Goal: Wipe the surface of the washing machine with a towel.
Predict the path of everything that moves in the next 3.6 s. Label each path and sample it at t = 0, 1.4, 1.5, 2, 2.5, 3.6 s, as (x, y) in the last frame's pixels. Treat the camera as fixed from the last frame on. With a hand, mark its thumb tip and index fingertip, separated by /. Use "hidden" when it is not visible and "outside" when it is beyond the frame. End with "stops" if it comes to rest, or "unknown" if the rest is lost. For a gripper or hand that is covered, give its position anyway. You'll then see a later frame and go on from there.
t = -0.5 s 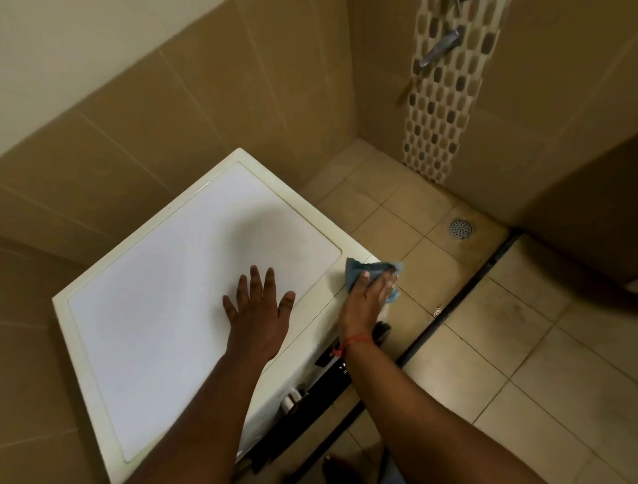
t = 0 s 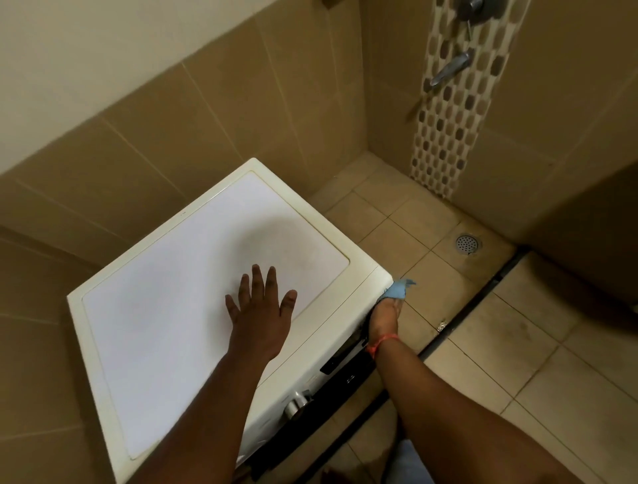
blue cloth towel: (397, 290) (542, 406) (632, 413) outside outside outside
left hand: (290, 294)/(270, 266) (516, 363)/(518, 356) (589, 357)/(594, 354) outside outside outside
right hand: (387, 297)/(384, 299) (582, 447)/(581, 392) outside outside outside outside

